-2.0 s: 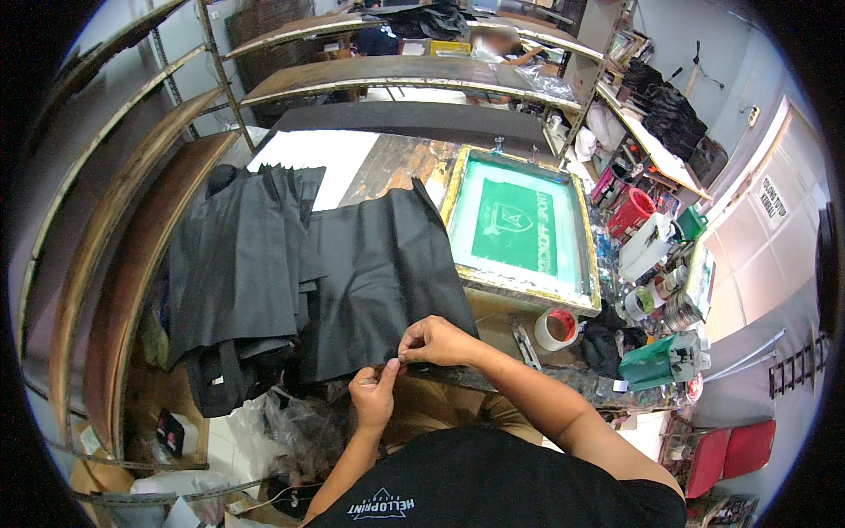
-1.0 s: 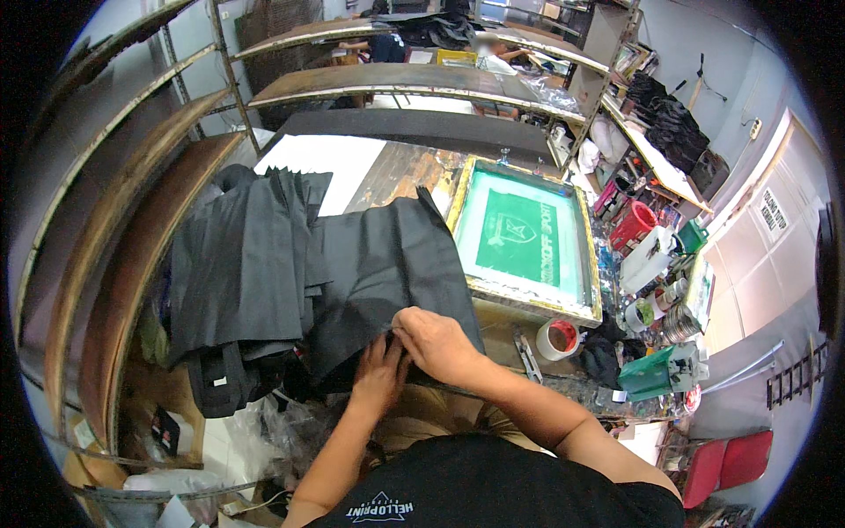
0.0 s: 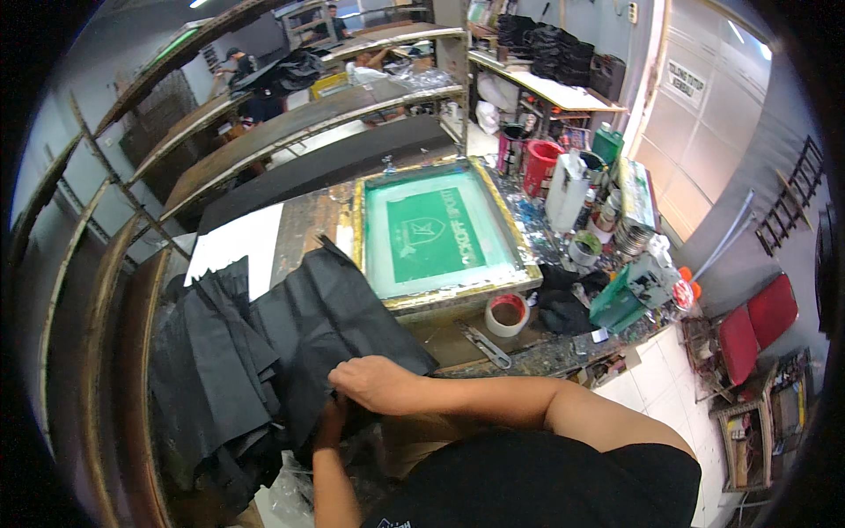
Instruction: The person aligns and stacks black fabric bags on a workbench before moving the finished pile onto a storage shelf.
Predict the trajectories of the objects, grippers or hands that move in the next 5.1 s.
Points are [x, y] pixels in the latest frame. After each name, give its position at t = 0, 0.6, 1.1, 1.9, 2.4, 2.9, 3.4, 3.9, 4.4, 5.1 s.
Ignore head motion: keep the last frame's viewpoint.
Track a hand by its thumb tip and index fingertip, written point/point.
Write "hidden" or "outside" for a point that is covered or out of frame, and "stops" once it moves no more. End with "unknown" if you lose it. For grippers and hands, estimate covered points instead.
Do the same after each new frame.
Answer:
black fabric tote bag: [330, 337] [331, 329] [334, 324] [337, 352] [346, 354] [346, 351] [182, 376] [207, 379] stops
left hand: [342, 388]/[340, 389] [344, 376]/[334, 377] [388, 465]/[374, 448] [314, 472]/[315, 470] [315, 454]/[315, 456] [286, 406]/[279, 387] [121, 447]/[124, 438] [156, 497]/[162, 492] [376, 436]/[375, 435] [367, 419]/[380, 427]
right hand: [345, 391]/[344, 384] [344, 389]/[343, 381] [339, 381]/[340, 372] [352, 413]/[329, 383] [373, 422]/[359, 383] [359, 407]/[347, 369] [366, 424]/[344, 390] [391, 407]/[379, 400] [392, 409]/[383, 402] [376, 405]/[376, 402]

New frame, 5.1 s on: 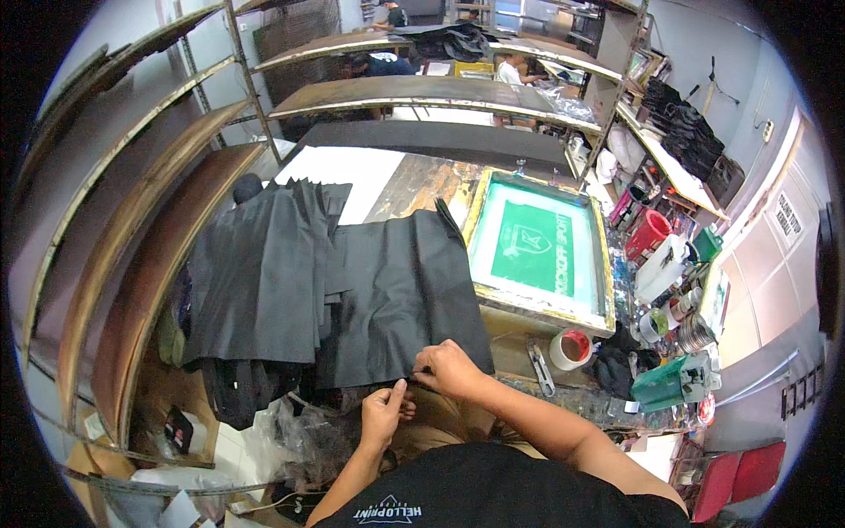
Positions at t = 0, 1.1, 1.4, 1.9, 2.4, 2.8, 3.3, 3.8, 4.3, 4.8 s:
left hand: [402, 384]/[407, 397] [402, 373]/[390, 395] [402, 374]/[394, 389] [406, 375]/[397, 391] [404, 378]/[396, 394] [405, 381]/[400, 394] [401, 388]/[406, 401] [400, 364]/[399, 354] [393, 333]/[393, 323] [395, 400]/[395, 386]
right hand: [419, 375]/[420, 373] [411, 376]/[414, 371] [416, 378]/[414, 374] [416, 374]/[408, 361] [415, 375]/[414, 369] [416, 373]/[416, 369] [412, 339]/[416, 332] [409, 362]/[404, 353] [407, 363]/[404, 354] [414, 349]/[415, 343]

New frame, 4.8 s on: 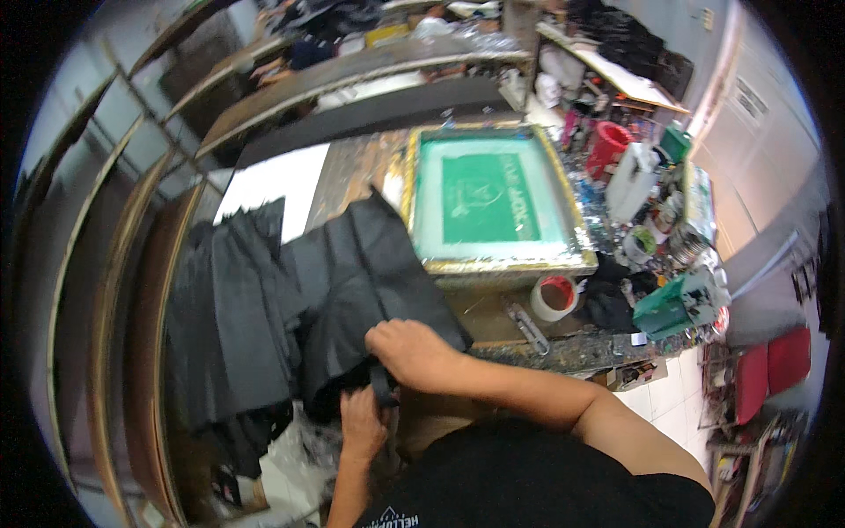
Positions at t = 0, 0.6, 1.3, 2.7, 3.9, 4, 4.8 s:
black fabric tote bag: [366, 293] [369, 305] [383, 309] [235, 350] [222, 313] stops
left hand: [387, 404]/[381, 390] [412, 459]/[397, 442] [359, 401]/[356, 400] [120, 375]/[125, 370] [291, 455]/[294, 450] [331, 438]/[330, 436] [381, 366]/[390, 383]
right hand: [381, 353]/[379, 346] [378, 390]/[358, 352] [386, 389]/[374, 351] [387, 403]/[362, 350] [410, 374]/[411, 373] [408, 373]/[410, 371] [393, 371]/[396, 365]

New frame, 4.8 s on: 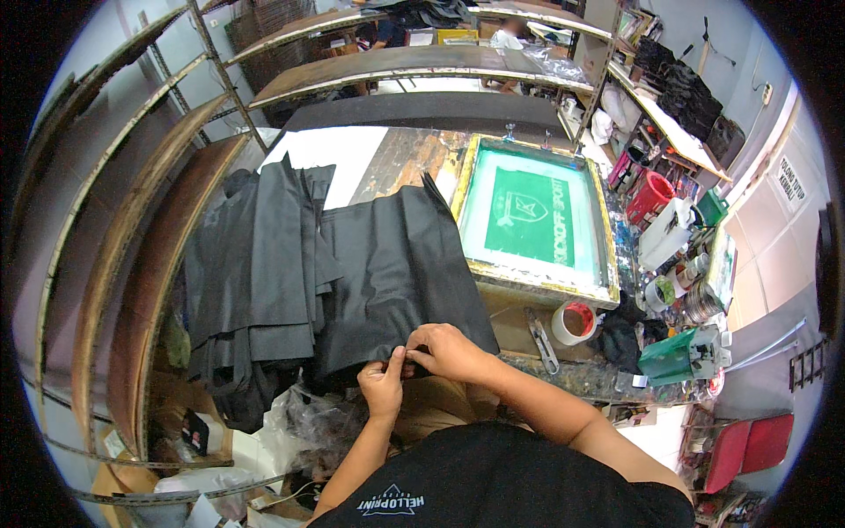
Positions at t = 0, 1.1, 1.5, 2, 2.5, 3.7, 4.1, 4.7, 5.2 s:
black fabric tote bag: [396, 277] [399, 281] [392, 288] [396, 288] [395, 288] [401, 293] [405, 299] [243, 247] [256, 267]
left hand: [400, 349]/[405, 367] [379, 318]/[373, 312] [397, 319]/[392, 314] [400, 347]/[392, 336] [398, 321]/[386, 303] [341, 393]/[347, 396] [386, 368]/[387, 356] [138, 310]/[138, 304] [161, 332]/[170, 340]
right hand: [412, 356]/[415, 351] [403, 330]/[407, 326] [400, 291]/[404, 286] [403, 259]/[407, 253] [404, 264]/[408, 259] [416, 386]/[407, 346] [410, 395]/[411, 351] [420, 369]/[420, 318] [424, 374]/[415, 354]

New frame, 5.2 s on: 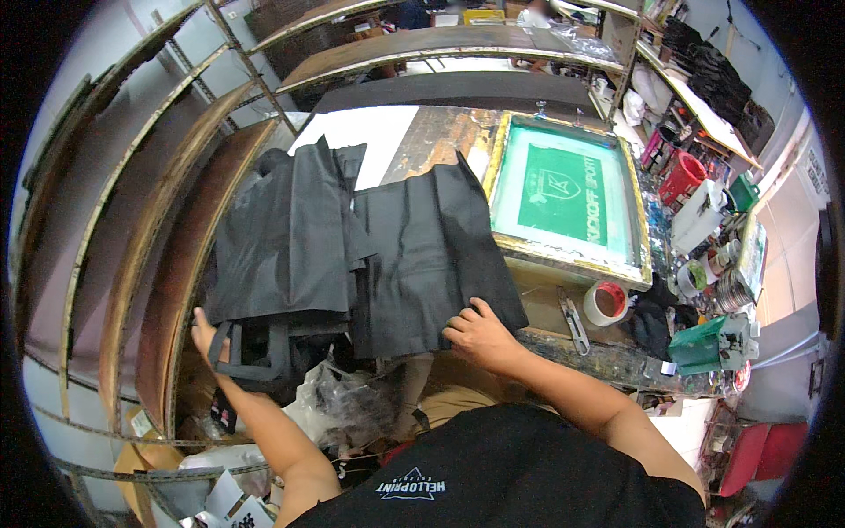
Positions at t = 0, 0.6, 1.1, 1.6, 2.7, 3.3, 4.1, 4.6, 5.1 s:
black fabric tote bag: [429, 261] [430, 260] [434, 259] [433, 262] [427, 264] [428, 268] [280, 247] stops
left hand: [189, 316]/[198, 323] [427, 363]/[429, 361] [428, 296]/[423, 289] [429, 302]/[421, 295] [361, 356]/[368, 358] [378, 349]/[366, 339] [164, 280]/[172, 279] [197, 308]/[189, 321] [426, 370]/[425, 367]
right hand: [453, 352]/[444, 332] [451, 335]/[454, 333] [437, 338]/[441, 334] [441, 319]/[444, 313] [436, 340]/[433, 298] [436, 354]/[443, 313] [433, 368]/[434, 306] [449, 353]/[437, 334] [459, 349]/[456, 344]

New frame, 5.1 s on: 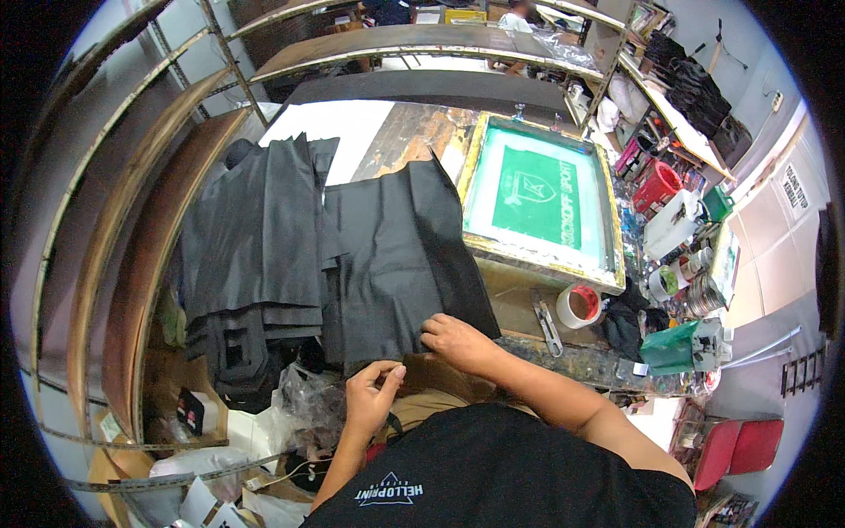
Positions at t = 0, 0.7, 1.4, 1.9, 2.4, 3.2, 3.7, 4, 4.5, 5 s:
black fabric tote bag: [403, 261] [407, 257] [406, 254] [403, 253] [396, 267] [405, 267] [392, 261] [277, 206] [265, 235] [265, 235]
left hand: [402, 370]/[400, 367] [403, 334]/[389, 310] [402, 288]/[394, 274] [406, 390]/[408, 379] [373, 395]/[361, 385] [344, 334]/[325, 311] [324, 284]/[312, 271] [156, 270]/[167, 263] [155, 330]/[171, 330] [394, 371]/[398, 375]
right hand: [434, 349]/[430, 343] [415, 335]/[417, 327] [418, 326]/[418, 319] [421, 301]/[422, 295] [421, 369]/[418, 344] [405, 348]/[407, 308] [405, 342]/[414, 290] [397, 363]/[398, 298] [414, 360]/[410, 338] [429, 355]/[426, 345]

